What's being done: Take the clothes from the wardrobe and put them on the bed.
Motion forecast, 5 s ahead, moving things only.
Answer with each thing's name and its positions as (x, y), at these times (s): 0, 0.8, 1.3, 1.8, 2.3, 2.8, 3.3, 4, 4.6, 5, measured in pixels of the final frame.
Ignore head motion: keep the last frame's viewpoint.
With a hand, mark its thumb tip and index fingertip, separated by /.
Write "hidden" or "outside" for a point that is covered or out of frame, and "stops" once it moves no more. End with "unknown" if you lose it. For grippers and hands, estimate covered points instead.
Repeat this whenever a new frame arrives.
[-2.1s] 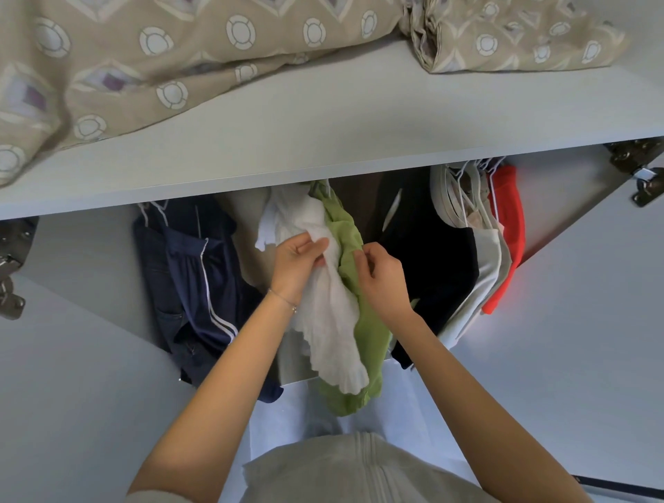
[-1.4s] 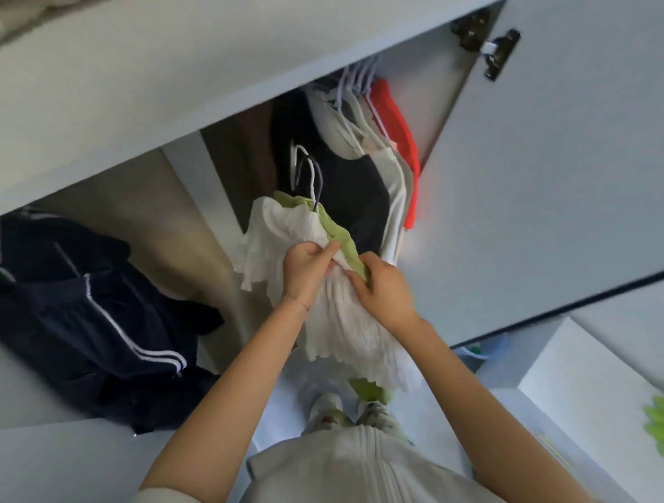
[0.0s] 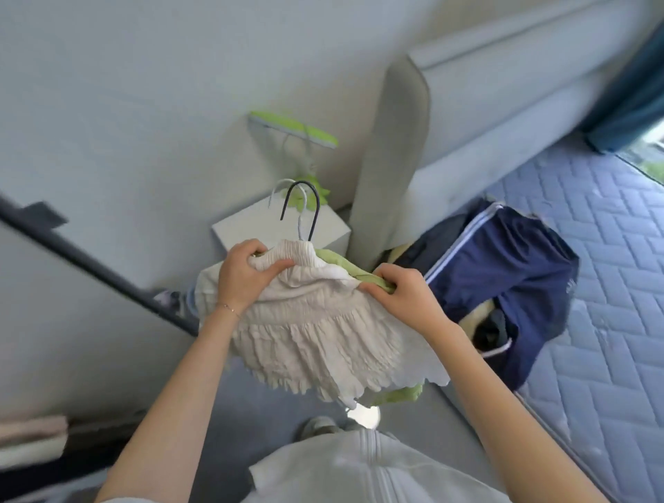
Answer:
white ruffled blouse and green garment on hangers: (316, 322) (486, 292) (548, 254) (536, 244) (501, 267) (492, 269) (512, 254) (512, 254) (512, 254) hidden
left hand: (296, 256)/(268, 261) (541, 217)/(505, 213) (605, 182)/(575, 177) (598, 170)/(567, 173) (548, 207)/(533, 205) (529, 210)/(530, 202) (539, 195)/(532, 186) (398, 248)/(372, 230) (210, 467)/(152, 481) outside
right hand: (364, 283)/(378, 290) (589, 266)/(603, 283) (650, 224)/(657, 236) (629, 202)/(635, 212) (569, 233)/(572, 240) (551, 233)/(559, 228) (580, 203)/(594, 195) (429, 233)/(417, 206) (260, 383)/(222, 358) outside

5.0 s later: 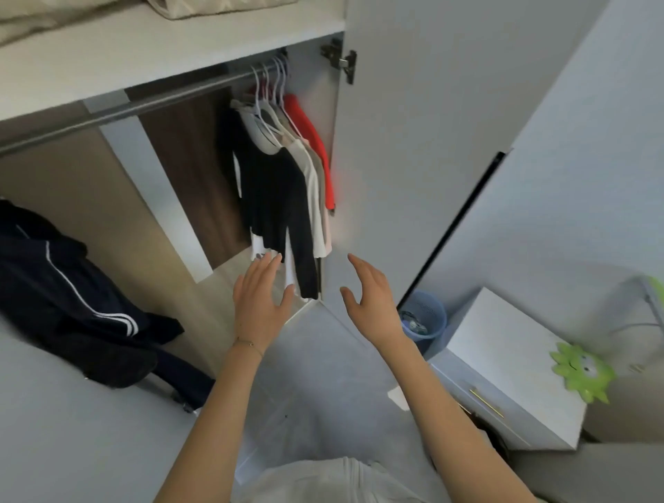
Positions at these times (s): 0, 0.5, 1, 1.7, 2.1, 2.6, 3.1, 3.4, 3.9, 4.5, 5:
black and white tops on hangers: (278, 192) (278, 192) (278, 192) (272, 202) (268, 206) (265, 216) (257, 240) (256, 240) (252, 233) (264, 237) (275, 248)
left hand: (290, 282)/(277, 254) (249, 225)/(233, 208) (240, 192)/(221, 179) (228, 179)/(210, 166) (232, 164)/(218, 152) (218, 150)/(217, 150) (215, 170)/(215, 168) (212, 178)/(213, 175) (211, 175)/(214, 169) (223, 166)/(225, 163) (249, 172)/(254, 165)
right hand: (342, 285)/(349, 253) (297, 205)/(297, 182) (275, 168)/(276, 142) (268, 155)/(265, 157) (261, 151)/(255, 152) (257, 180)/(251, 179) (283, 150)/(285, 133) (282, 139)/(279, 141) (280, 133)/(278, 149) (270, 154)/(267, 169) (273, 186)/(272, 202)

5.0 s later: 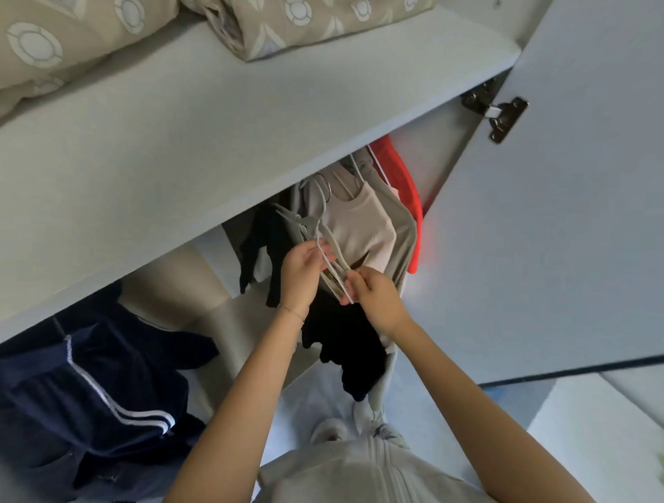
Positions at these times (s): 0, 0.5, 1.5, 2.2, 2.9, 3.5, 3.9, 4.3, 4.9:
black and white tops on hangers: (337, 322) (399, 385) outside outside outside outside outside outside outside
left hand: (323, 253)/(331, 243) (392, 293)/(386, 263) outside unknown
right hand: (354, 272)/(350, 294) (436, 330)/(431, 357) outside unknown

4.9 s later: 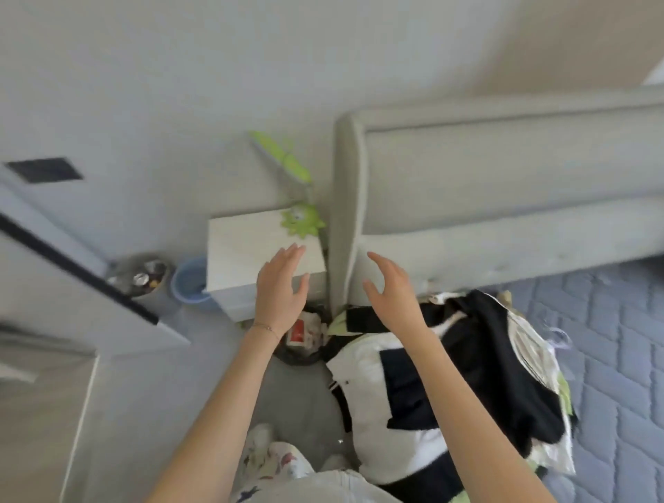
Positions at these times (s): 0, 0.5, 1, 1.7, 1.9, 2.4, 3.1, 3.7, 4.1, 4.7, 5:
left hand: (305, 273)/(303, 248) (62, 333)/(37, 306) outside outside outside outside outside outside outside outside outside
right hand: (366, 278)/(370, 250) (137, 304)/(126, 270) outside outside outside outside outside outside outside outside outside

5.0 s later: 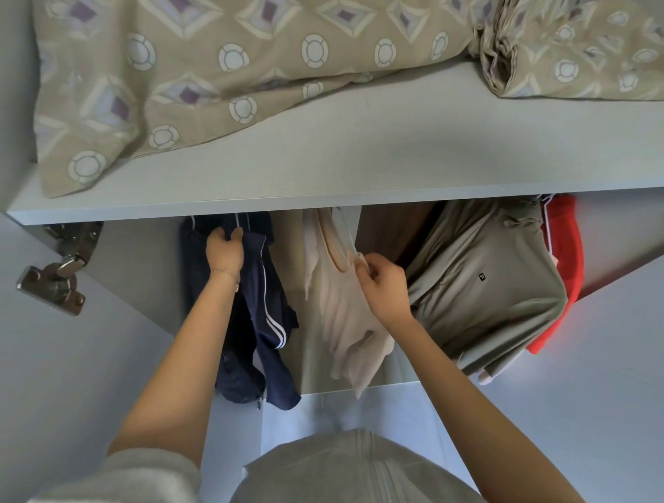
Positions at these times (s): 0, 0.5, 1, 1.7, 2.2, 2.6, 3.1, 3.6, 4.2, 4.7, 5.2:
pale pink top on hanger: (348, 306) (359, 317) (412, 396) (482, 452) outside outside outside hidden hidden hidden hidden
navy striped track pants on hanger: (259, 306) (308, 319) (370, 351) (484, 485) outside outside outside hidden hidden hidden hidden
left hand: (238, 228)/(238, 234) (311, 253)/(304, 260) (397, 281)/(396, 291) (564, 443)/(551, 458) outside outside unknown
right hand: (363, 262)/(372, 283) (375, 266)/(380, 288) (408, 310)/(405, 325) (558, 493)/outside outside outside unknown

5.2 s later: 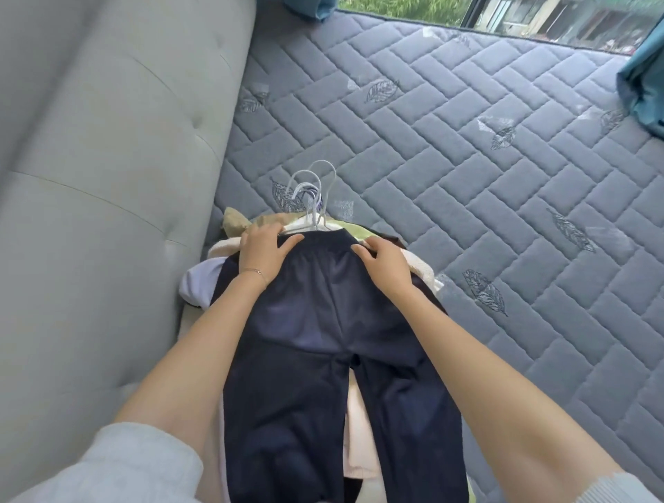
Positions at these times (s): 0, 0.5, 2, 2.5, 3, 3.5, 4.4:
left hand: (299, 235)/(283, 242) (264, 249)/(265, 228) unknown
right hand: (355, 244)/(370, 261) (347, 256)/(343, 233) unknown

